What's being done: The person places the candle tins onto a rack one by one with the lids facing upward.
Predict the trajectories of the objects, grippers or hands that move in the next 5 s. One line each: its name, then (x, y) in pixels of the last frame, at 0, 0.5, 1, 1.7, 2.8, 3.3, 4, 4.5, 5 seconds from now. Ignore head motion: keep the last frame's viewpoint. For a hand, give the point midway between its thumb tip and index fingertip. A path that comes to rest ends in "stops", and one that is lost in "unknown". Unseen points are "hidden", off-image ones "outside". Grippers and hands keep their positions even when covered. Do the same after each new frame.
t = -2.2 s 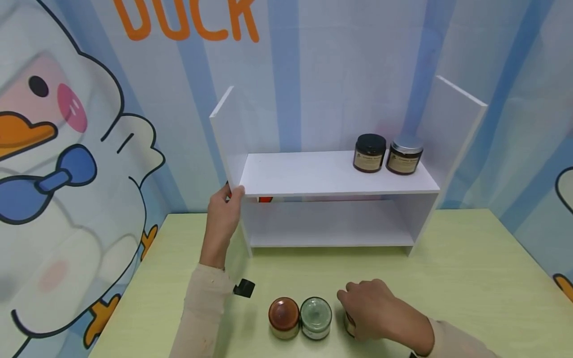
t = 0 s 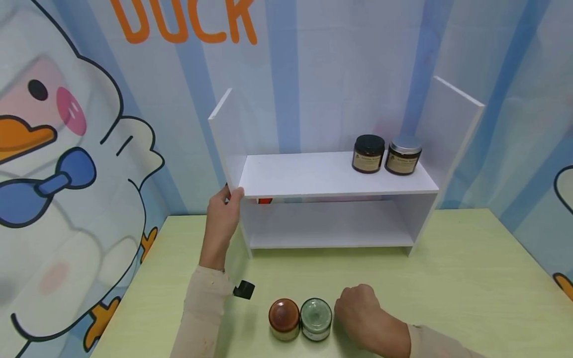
amber candle jar with black lid: hidden (354, 325) (360, 320) (364, 318) (366, 314) (368, 311) (369, 309) stops

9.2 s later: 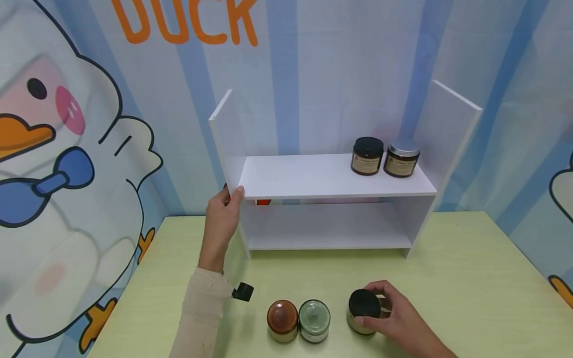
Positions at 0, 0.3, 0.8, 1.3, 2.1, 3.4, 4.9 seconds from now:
amber candle jar with black lid: (364, 311) (363, 313) (360, 315) (359, 316) (357, 316) (362, 298) (366, 248)
right hand: (354, 293) (353, 295) (350, 297) (349, 298) (347, 297) (350, 279) (356, 233)

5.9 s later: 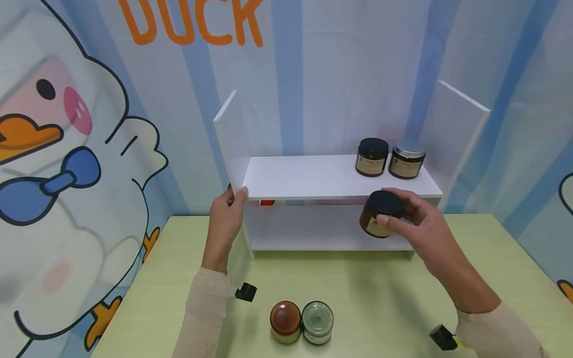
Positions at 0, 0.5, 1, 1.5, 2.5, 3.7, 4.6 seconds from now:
amber candle jar with black lid: (381, 214) (383, 202) (385, 193) (382, 188) (373, 183) (365, 178) (355, 178)
right hand: (373, 201) (375, 190) (377, 182) (372, 178) (366, 173) (357, 166) (343, 168)

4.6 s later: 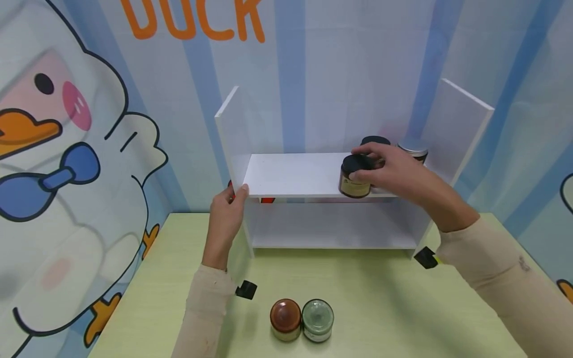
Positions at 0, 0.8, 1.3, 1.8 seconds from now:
amber candle jar with black lid: (356, 176) (344, 172) (339, 167) hidden
right hand: (345, 166) (333, 164) (328, 158) unknown

